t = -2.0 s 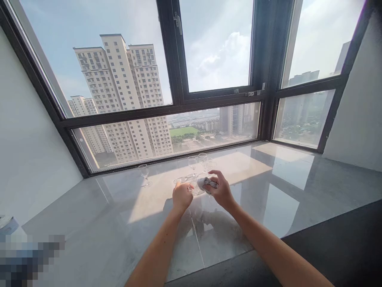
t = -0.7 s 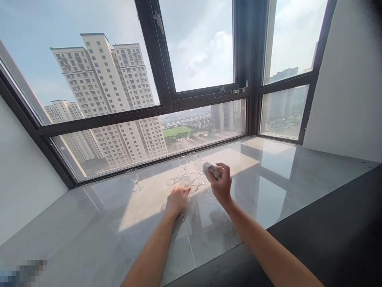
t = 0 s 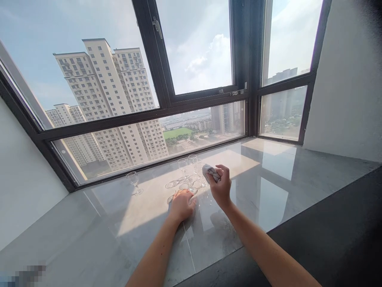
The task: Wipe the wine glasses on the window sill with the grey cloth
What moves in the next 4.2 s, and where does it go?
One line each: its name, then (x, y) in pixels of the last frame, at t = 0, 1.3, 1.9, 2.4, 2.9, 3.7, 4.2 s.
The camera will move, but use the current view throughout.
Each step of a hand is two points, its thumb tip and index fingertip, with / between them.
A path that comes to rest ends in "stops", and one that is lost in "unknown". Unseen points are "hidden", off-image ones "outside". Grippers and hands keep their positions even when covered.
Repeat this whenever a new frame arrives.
grey cloth: (210, 172) (206, 176) (205, 176) (197, 185) (196, 187) (200, 184) (197, 187)
clear wine glass: (195, 187) (197, 179) stops
clear wine glass: (134, 181) (133, 182) (181, 177) (190, 185) (191, 189) stops
left hand: (196, 200)/(196, 198) (140, 186)/(131, 185) (177, 185)/(179, 182) (183, 188)/(182, 185) (184, 196)/(187, 196) (180, 193)/(186, 189) (182, 191)/(186, 192)
right hand: (209, 173)/(216, 167) (206, 177)/(211, 170) (205, 177)/(209, 171) (196, 189)/(198, 176) (197, 188)/(197, 177) (199, 186)/(200, 175) (196, 189)/(197, 177)

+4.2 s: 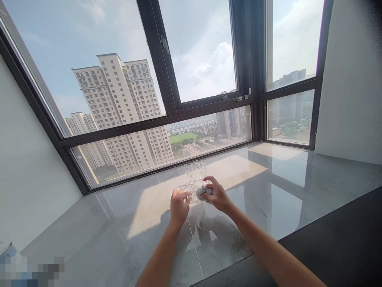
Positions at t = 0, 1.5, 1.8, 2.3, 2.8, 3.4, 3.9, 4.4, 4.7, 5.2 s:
grey cloth: (204, 192) (207, 187) (223, 175) (228, 169) (222, 176) (223, 178) (225, 177) (226, 178) (225, 180) (220, 185)
clear wine glass: (196, 194) (199, 196) (204, 216) (200, 201) (201, 192) (197, 186) stops
left hand: (189, 196)/(193, 197) (198, 194)/(202, 200) (200, 200)/(202, 207) (201, 205)/(203, 201) (200, 201)/(201, 201) (197, 197)/(198, 195) (187, 196)/(191, 198) (202, 201)/(205, 204) (201, 200)/(203, 205) (195, 198)/(198, 202)
right hand: (203, 195)/(204, 182) (206, 186)/(210, 177) (221, 174)/(231, 170) (228, 168)/(232, 162) (224, 178)/(224, 171) (227, 184)/(223, 177) (229, 181)/(226, 170) (228, 182)/(223, 174) (229, 187)/(224, 178) (223, 184)/(220, 178)

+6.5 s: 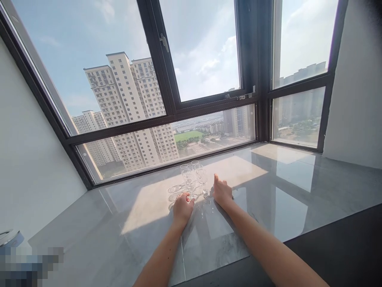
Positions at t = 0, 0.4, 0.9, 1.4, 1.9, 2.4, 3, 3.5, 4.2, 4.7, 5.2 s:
grey cloth: (215, 190) (214, 188) (217, 180) (214, 186) (214, 189) (214, 188) (213, 188) (214, 184) (214, 183) (215, 183) (214, 186)
clear wine glass: (202, 182) (202, 182) (202, 182) (202, 182) (202, 182) (202, 182) (202, 182) (202, 182) (202, 180) (165, 199) (136, 206)
clear wine glass: (189, 190) (189, 188) (148, 193) (140, 183) stops
clear wine glass: (188, 182) (188, 182) (188, 182) (188, 182) (188, 182) (188, 179) (140, 193) (137, 190) stops
left hand: (192, 199)/(190, 196) (196, 198)/(193, 197) (155, 204)/(152, 209) (146, 194)/(145, 196) (154, 195)/(157, 194) (194, 189)/(192, 189) (148, 203)/(146, 208) (150, 201)/(148, 202) (204, 191)/(203, 195) (173, 207)/(170, 214) (144, 214)/(141, 221)
right hand: (218, 191)/(215, 175) (219, 191)/(215, 176) (220, 184)/(219, 172) (220, 186)/(217, 173) (217, 192)/(216, 177) (218, 191)/(214, 176) (219, 191)/(215, 177) (220, 189)/(215, 176) (217, 187)/(215, 176) (218, 180)/(218, 169) (213, 186)/(215, 183)

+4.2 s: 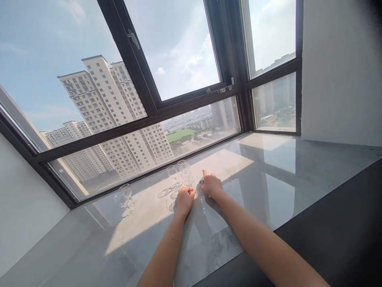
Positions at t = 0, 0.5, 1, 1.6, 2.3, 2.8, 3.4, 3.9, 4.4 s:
grey cloth: (202, 182) (203, 181) (203, 184) (201, 188) (199, 190) (204, 183) (203, 183) (199, 184) (197, 184)
clear wine glass: (189, 181) (151, 208) (120, 221) (115, 219) stops
clear wine glass: (185, 173) (185, 173) (185, 173) (185, 173) (185, 173) (183, 174) (183, 176) (146, 192) (142, 189)
left hand: (193, 191)/(192, 196) (161, 215)/(159, 222) (130, 228)/(128, 236) (124, 226)/(124, 230) (145, 215)/(149, 213) (189, 185)/(184, 180) (191, 187)/(191, 188) (154, 203)/(153, 206) (148, 200)/(149, 201)
right hand: (205, 186)/(203, 174) (206, 178)/(205, 167) (202, 185)/(204, 181) (207, 190)/(201, 181) (201, 190)/(200, 180) (207, 186)/(204, 180) (207, 189)/(204, 181) (205, 191)/(200, 180) (205, 190)/(198, 182)

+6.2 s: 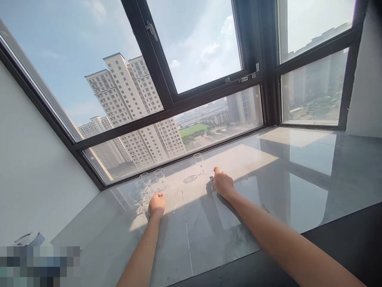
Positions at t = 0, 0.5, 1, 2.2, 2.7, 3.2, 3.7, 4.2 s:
clear wine glass: (199, 162) (199, 162) (199, 162) (198, 161) (194, 170) (174, 198) (152, 200) (151, 199)
left hand: (164, 196)/(163, 200) (166, 196)/(167, 200) (201, 176)/(197, 172) (203, 172)/(201, 172) (202, 182)/(199, 184) (180, 204)/(177, 208) (158, 208)/(157, 212) (158, 207)/(157, 210)
right hand: (218, 179)/(215, 173) (214, 184)/(213, 175) (219, 183)/(213, 172) (218, 180)/(214, 178) (216, 179)/(213, 166) (216, 179)/(214, 166) (217, 178)/(214, 174) (217, 177)/(215, 163)

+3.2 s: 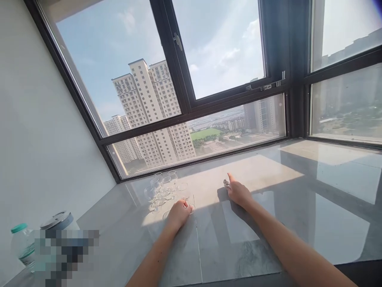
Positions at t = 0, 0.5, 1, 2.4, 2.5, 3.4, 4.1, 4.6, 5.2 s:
grey cloth: (227, 183) (229, 184) (228, 182) (224, 185) (223, 186) (214, 188) (196, 191) (200, 195) (203, 194)
clear wine glass: (186, 200) (165, 198) (165, 197) (160, 198) (161, 200) (192, 193) (190, 197) (188, 190) (194, 198)
left hand: (191, 207)/(188, 211) (170, 207)/(168, 211) (170, 206)/(168, 209) (161, 205)/(162, 213) (161, 205)/(162, 213) (186, 199)/(187, 200) (184, 199)/(187, 201) (186, 196)/(187, 193) (188, 201)/(190, 201)
right hand: (230, 187)/(229, 173) (230, 186)/(227, 182) (231, 185)/(230, 170) (225, 187)/(227, 172) (223, 187)/(226, 172) (217, 191)/(217, 174) (202, 194)/(196, 179) (198, 195)/(202, 181) (202, 194)/(206, 182)

